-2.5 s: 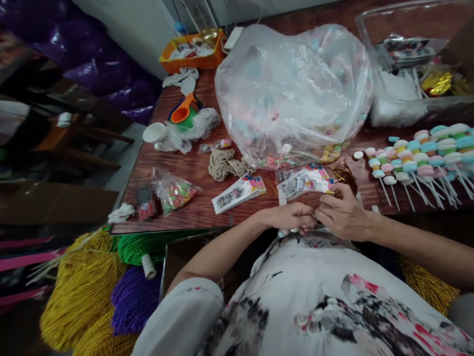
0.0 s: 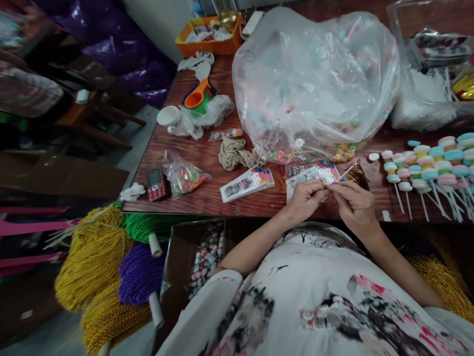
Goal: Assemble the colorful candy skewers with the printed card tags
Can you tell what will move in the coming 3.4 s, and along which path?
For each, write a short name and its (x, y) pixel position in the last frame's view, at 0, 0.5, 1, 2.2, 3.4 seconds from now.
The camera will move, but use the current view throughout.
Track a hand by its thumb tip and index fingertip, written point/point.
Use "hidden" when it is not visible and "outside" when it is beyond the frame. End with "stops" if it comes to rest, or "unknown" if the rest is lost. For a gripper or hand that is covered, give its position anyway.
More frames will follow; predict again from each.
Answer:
wrapped pastel candy skewer: (320, 192) (318, 194) (314, 214) (307, 201) hidden
left hand: (332, 191)/(327, 201) (331, 191)/(327, 198) (337, 210)/(331, 214) (329, 177)/(333, 162) (295, 205)/(291, 203)
right hand: (337, 194)/(327, 186) (335, 196)/(331, 195) (338, 209)/(335, 211) (321, 198)/(324, 205) (318, 208)/(312, 207)

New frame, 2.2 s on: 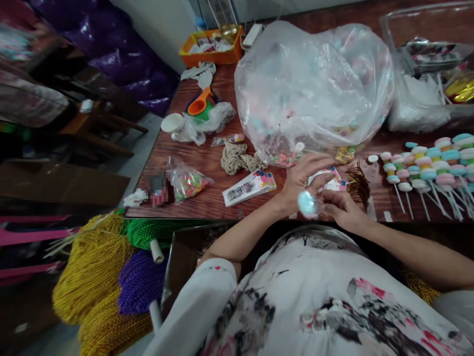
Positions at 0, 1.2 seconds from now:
left hand: (329, 180)/(333, 166) (297, 209)/(293, 207)
right hand: (323, 201)/(326, 208) (320, 211)/(313, 211)

